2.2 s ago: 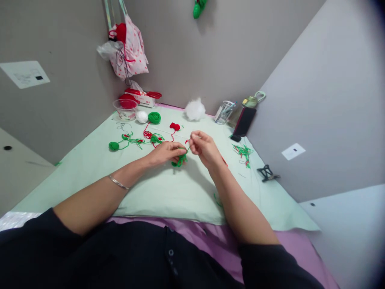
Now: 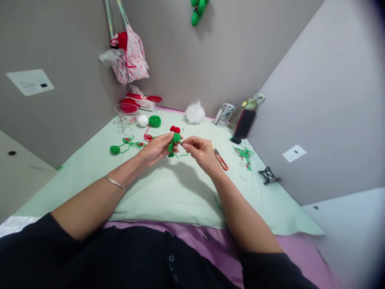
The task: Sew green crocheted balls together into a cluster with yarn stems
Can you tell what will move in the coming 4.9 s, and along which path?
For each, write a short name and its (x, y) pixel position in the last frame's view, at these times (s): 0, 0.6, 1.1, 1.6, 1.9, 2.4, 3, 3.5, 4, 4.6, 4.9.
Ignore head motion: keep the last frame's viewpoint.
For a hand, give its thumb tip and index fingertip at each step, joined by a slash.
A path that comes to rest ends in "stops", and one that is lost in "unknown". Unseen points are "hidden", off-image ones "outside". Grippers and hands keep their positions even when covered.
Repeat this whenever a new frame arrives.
green crocheted ball cluster with stem: (174, 144) (177, 143) (176, 143) (178, 154) (183, 154) (180, 158) (179, 147) (176, 143) stops
thin metal yarn needle: (181, 143) (183, 142) (183, 143) (182, 144) (187, 143) (187, 138) (192, 139) (182, 142) stops
left hand: (176, 133)/(182, 139) (178, 137)/(183, 137) (178, 138)/(183, 136) (184, 148)/(182, 144) (186, 146)/(184, 146) (188, 151)/(184, 153) (181, 142)/(183, 141) (178, 137)/(178, 138) (181, 146)/(177, 141) (182, 149)/(173, 140) (183, 149)/(172, 141)
right hand: (182, 145)/(182, 146) (183, 143)/(183, 144) (182, 145)/(183, 144) (183, 145)/(182, 146) (188, 139)/(189, 143) (188, 136)/(189, 140) (195, 133)/(194, 136) (185, 145)/(183, 148) (183, 146)/(182, 149) stops

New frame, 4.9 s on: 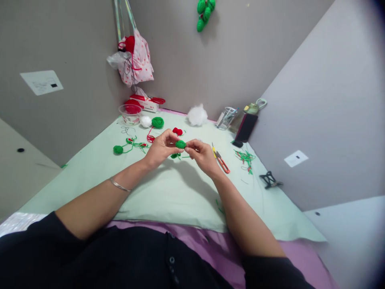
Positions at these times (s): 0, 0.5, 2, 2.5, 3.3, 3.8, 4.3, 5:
green crocheted ball cluster with stem: (179, 148) (179, 150) (182, 157) (181, 159) (184, 158) (182, 153) stops
orange thread snips: (223, 163) (223, 163) hidden hidden hidden (224, 166) (209, 150) (188, 151)
thin metal yarn needle: (185, 146) (186, 147) (197, 145) (193, 143) (198, 142) hidden hidden hidden
left hand: (186, 151)/(176, 142) (186, 153)/(179, 144) (187, 152)/(187, 152) (185, 153)/(186, 152) (188, 151)/(192, 152) (185, 148)/(188, 142) (185, 153)/(188, 140) (185, 158)/(193, 146)
right hand: (185, 148)/(185, 149) (185, 154)/(185, 145) (199, 144)/(197, 150) (200, 137)/(200, 145) (206, 135)/(205, 141) (221, 161)/(220, 158) (207, 141)/(208, 144) (186, 151)/(192, 160)

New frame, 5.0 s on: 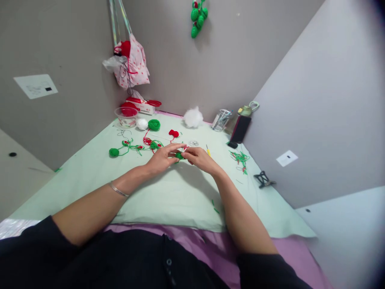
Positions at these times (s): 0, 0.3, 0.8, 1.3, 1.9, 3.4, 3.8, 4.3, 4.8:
green crocheted ball cluster with stem: (179, 157) (178, 157) (178, 157) (180, 149) (180, 149) (179, 161) (180, 169) (178, 165) (178, 165)
green crocheted ball with yarn tail: (155, 145) (155, 145) (155, 145) (155, 145) (155, 145) (155, 145) (155, 145) (166, 151) (166, 151)
orange thread snips: (183, 153) (193, 147) (218, 163) stops
thin metal yarn needle: hidden hidden hidden hidden hidden hidden (192, 158) (191, 146) (190, 147)
left hand: (181, 160)/(188, 148) (182, 156)/(184, 142) (181, 151)/(184, 146) (180, 147)/(176, 149) (178, 144)/(174, 146) (181, 156)/(180, 156) (183, 164)/(181, 164) (155, 142)/(155, 143) (163, 146)/(162, 148)
right hand: (182, 153)/(188, 161) (193, 148)/(196, 154) (181, 157)/(176, 150) (187, 149)/(187, 144) (188, 148)/(188, 148) (185, 149)/(183, 154) (195, 158)/(193, 159) (194, 150)/(190, 146) (191, 145)/(190, 146)

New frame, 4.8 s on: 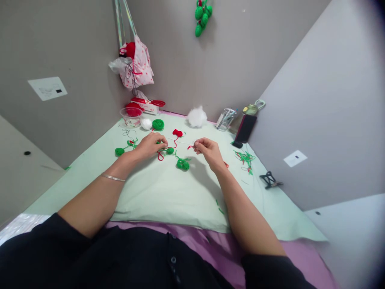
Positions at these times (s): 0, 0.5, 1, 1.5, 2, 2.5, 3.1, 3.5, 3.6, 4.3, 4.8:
green crocheted ball with yarn tail: (170, 150) (179, 149) (197, 147) (196, 150) hidden hidden hidden hidden hidden hidden hidden
thin metal yarn needle: (194, 146) (187, 145) (192, 145) (188, 146) (187, 146) stops
left hand: (167, 145)/(166, 147) (176, 146)/(174, 147) (181, 153)/(180, 157) (172, 131)/(174, 135) (181, 141)/(182, 145) (183, 148)/(189, 144) (180, 149)/(188, 142) stops
right hand: (195, 144)/(194, 145) (188, 147)/(188, 149) (193, 148)/(191, 150) (191, 151)/(188, 152) (191, 144)/(192, 143) (187, 146)/(187, 148) (187, 147)/(184, 149) stops

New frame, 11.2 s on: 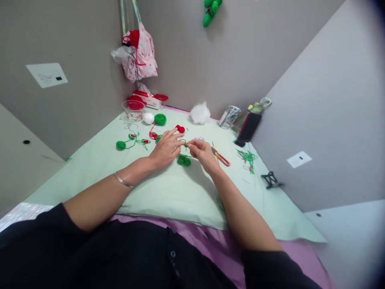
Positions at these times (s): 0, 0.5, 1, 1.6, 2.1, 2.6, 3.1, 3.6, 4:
green crocheted ball with yarn tail: hidden (167, 157) (167, 156) (187, 149) (182, 144) (201, 153) (219, 160) (192, 156) (188, 145)
thin metal yarn needle: (186, 144) (182, 145) (181, 143) (187, 142) (192, 142) (202, 135) (227, 132) (193, 140) (192, 142)
left hand: (178, 147)/(186, 146) (184, 143)/(181, 145) (181, 143)/(177, 146) (180, 140)/(176, 143) (190, 148)/(188, 149) (191, 152)/(190, 151) (185, 164)/(188, 159) (187, 150)/(185, 152) (184, 162)/(183, 164)
right hand: (187, 145)/(187, 148) (185, 147)/(182, 149) (186, 146)/(183, 147) (191, 144)/(189, 146) (193, 140)/(194, 142) (207, 132)/(206, 135) (226, 128)/(227, 133) (197, 141)/(191, 141) (195, 143)/(189, 144)

